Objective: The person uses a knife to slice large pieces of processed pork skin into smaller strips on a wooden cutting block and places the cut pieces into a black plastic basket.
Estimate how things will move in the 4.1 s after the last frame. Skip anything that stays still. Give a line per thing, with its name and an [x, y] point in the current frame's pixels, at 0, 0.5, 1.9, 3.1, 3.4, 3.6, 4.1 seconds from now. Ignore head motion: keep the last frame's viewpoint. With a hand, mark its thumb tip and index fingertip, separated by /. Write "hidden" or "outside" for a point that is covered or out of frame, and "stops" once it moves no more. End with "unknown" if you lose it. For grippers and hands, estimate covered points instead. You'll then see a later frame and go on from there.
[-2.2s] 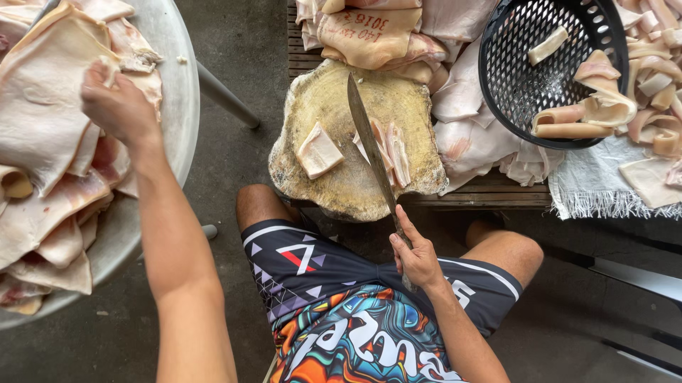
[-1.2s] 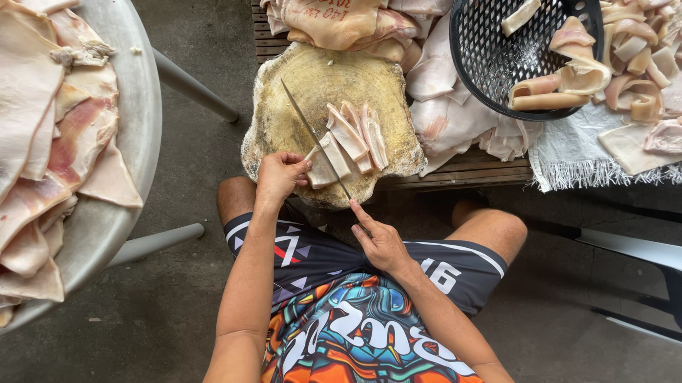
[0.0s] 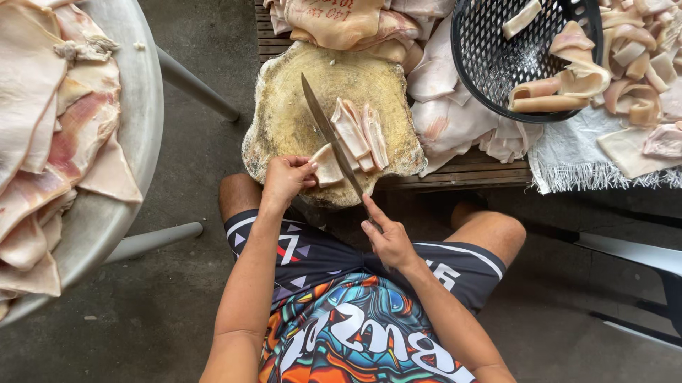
long machete knife: [336, 149] [320, 153] [326, 144] [319, 150] [378, 111] [409, 108] [407, 130]
bunch of pork skin strips: [360, 133] [360, 133] [360, 133] [360, 133] [360, 129] [367, 120] [367, 110]
left hand: [315, 163]/[314, 161] [317, 162]/[314, 164] [307, 158]/[298, 152] [318, 172]/[314, 167] [355, 147]/[322, 129] [396, 130]/[338, 106] [357, 137]/[343, 104]
right hand: [364, 225]/[364, 194] [352, 231]/[351, 200] [359, 230]/[359, 201] [356, 229]/[353, 199] [391, 211]/[400, 178] [408, 206]/[422, 174] [408, 215]/[419, 184]

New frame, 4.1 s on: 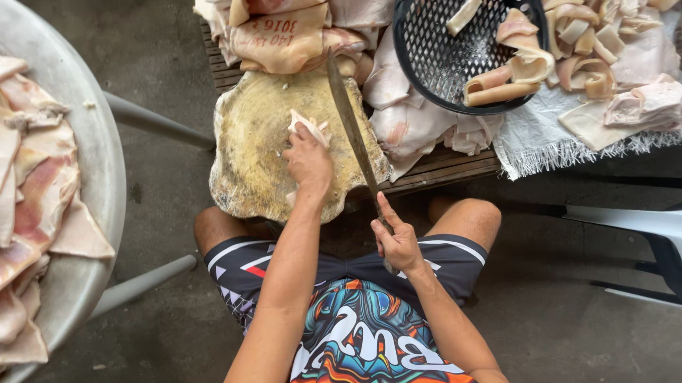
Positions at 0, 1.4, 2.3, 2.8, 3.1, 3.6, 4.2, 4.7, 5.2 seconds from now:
long machete knife: [357, 141] [571, 66] [536, 65] [560, 36] [570, 30] [557, 12] [365, 124] [331, 160] [338, 125]
short pale pork skin strip: [464, 15] [464, 15] [482, 17] hidden hidden hidden hidden hidden hidden
wide curled sheet of pork skin: [531, 65] [531, 65] [531, 65] [531, 65] [484, 52] [511, 7] [335, 165] [316, 178] [311, 173]
short pinkish pork skin flap: [517, 29] [517, 29] [478, 45] outside hidden hidden hidden hidden hidden
left hand: [315, 154]/[295, 124] [535, 20]/[537, 10] [471, 53]/[468, 32] [542, 8]/outside [450, 91]/[490, 80] [449, 45]/[469, 39] [327, 179]/[330, 173] [312, 186]/[310, 176] [301, 183]/[298, 163]
right hand: [373, 224]/[379, 192] [524, 138]/[554, 120] [506, 129]/[528, 112] [521, 108]/[546, 90] [526, 103]/[555, 83] [519, 84]/[552, 61] [392, 206]/[393, 174] [362, 234]/[359, 204] [377, 248]/[388, 223]

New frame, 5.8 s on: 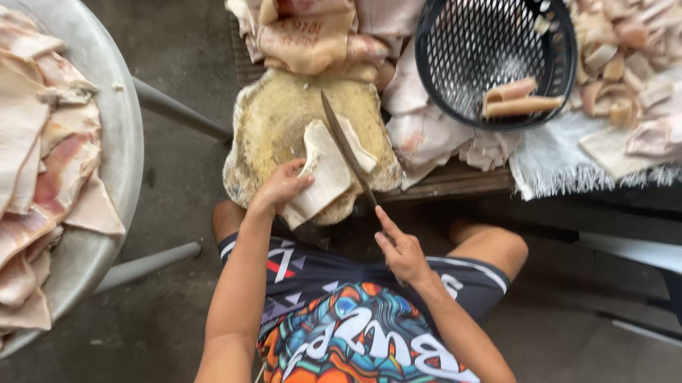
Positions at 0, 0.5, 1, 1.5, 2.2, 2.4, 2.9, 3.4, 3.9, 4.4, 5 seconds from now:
long machete knife: [353, 162] [329, 149] [323, 149] [357, 148] [340, 124] [322, 156] [332, 123] [325, 125] [327, 158] [314, 165] [346, 136]
wide curled sheet of pork skin: [325, 172] [323, 171] [326, 172] [328, 174] [327, 172] [325, 174] [329, 171] [329, 165] [327, 166] [328, 162] [342, 147]
left hand: [311, 180]/[310, 164] [309, 177]/[307, 168] [309, 179]/[306, 167] [317, 168]/[312, 156] [306, 191]/[301, 192] [307, 193]/[303, 194] [310, 174]/[310, 176] [308, 170]/[307, 169] [304, 170]/[305, 166] [310, 193]/[295, 177] [325, 177]/[311, 165]
right hand: [377, 236]/[377, 205] [357, 224]/[355, 194] [358, 222]/[352, 193] [377, 221]/[378, 189] [373, 243]/[383, 217] [359, 226]/[353, 198] [374, 242]/[377, 211] [371, 251]/[378, 222] [359, 228]/[358, 198] [347, 235]/[343, 204] [375, 227]/[377, 196]

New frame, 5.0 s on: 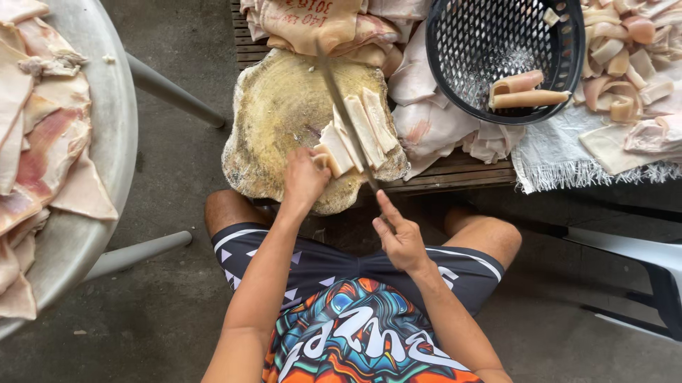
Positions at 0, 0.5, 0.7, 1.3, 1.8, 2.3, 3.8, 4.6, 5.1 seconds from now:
long machete knife: [352, 130] [420, 128] [414, 126] [414, 138] [447, 98] [599, 99] [572, 82] [360, 144] [393, 170]
wide curled sheet of pork skin: [346, 140] [369, 135] [370, 143] [361, 137] [396, 73] [629, 2] hidden hidden hidden
rolled pinkish piece of pork skin: [524, 91] [524, 91] [524, 91] [524, 91] [524, 91] [524, 91] [537, 78] [349, 156] [342, 166]
left hand: [327, 171]/[313, 158] [351, 194]/[385, 145] [324, 188]/[400, 169] [370, 157]/[385, 151] [410, 89]/[400, 62] outside [500, 95]/[497, 88] [320, 174]/[324, 155] [339, 142]/[337, 127]
right hand: [377, 223]/[380, 192] [416, 213]/[432, 183] [412, 216]/[425, 187] [408, 215]/[421, 187] [436, 188]/[456, 160] [543, 169]/[578, 151] [525, 156]/[558, 136] [389, 238]/[391, 199] [403, 259]/[412, 221]

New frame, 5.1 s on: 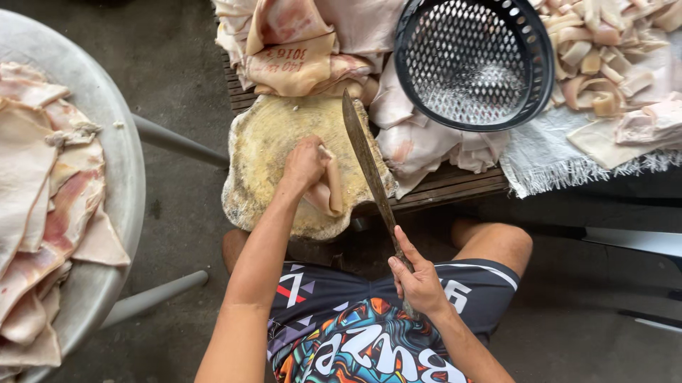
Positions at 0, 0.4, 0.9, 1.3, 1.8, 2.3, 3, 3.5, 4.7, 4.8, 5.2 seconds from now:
long machete knife: [374, 181] [379, 171] [373, 184] [353, 204] [379, 198] [378, 187] [329, 206] [346, 202] [368, 208] stops
rolled pinkish piece of pork skin: [326, 183] [334, 174] [331, 177] [326, 181] [324, 178] [334, 176] [303, 173] [310, 165] [329, 141] stops
left hand: [327, 160]/[323, 146] [324, 146]/[320, 148] [320, 160]/[312, 138] [319, 179]/[302, 165] [317, 168]/[303, 157] [323, 150]/[319, 148] [275, 189]/[266, 182] [287, 175]/[285, 171] [333, 168]/[337, 173] stops
right hand: [391, 262]/[397, 226] [398, 255]/[403, 219] [396, 264]/[399, 227] [387, 281]/[384, 243] [405, 276]/[405, 241] [402, 265]/[404, 230] [374, 285]/[368, 249] [382, 281]/[380, 244] [407, 293]/[404, 258] stops

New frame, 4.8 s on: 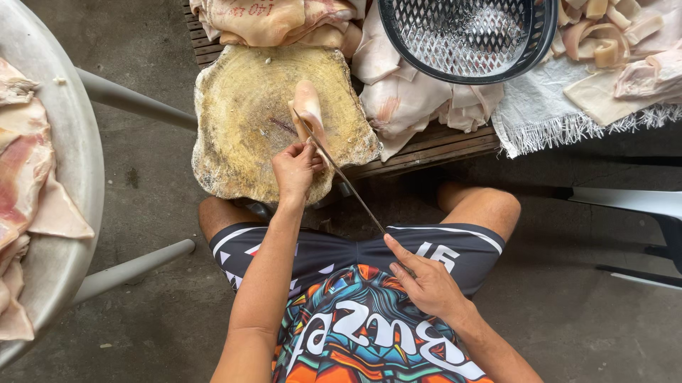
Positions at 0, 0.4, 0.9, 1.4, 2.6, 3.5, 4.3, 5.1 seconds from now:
long machete knife: [348, 183] [354, 185] [322, 155] [350, 188] [330, 196] [118, 98] [389, 125] [300, 150]
rolled pinkish piece of pork skin: [307, 112] [309, 110] [310, 109] [314, 113] [320, 130] [320, 130] [313, 155] [282, 156]
small ragged pork fat trimming: hidden hidden hidden [306, 159] [254, 173] [36, 147] hidden hidden
left hand: [312, 140]/[316, 146] [312, 143]/[316, 146] [309, 145]/[313, 148] [299, 154]/[301, 156] [242, 172]/[245, 172] [26, 131]/[28, 132] [301, 130]/[310, 127] [273, 173]/[274, 159]
right hand: [393, 270]/[388, 236] [397, 270]/[391, 234] [364, 231]/[359, 197] [395, 268]/[389, 234] [383, 269]/[375, 237] [233, 191]/[205, 153] [407, 222]/[416, 182] [351, 235]/[344, 201]

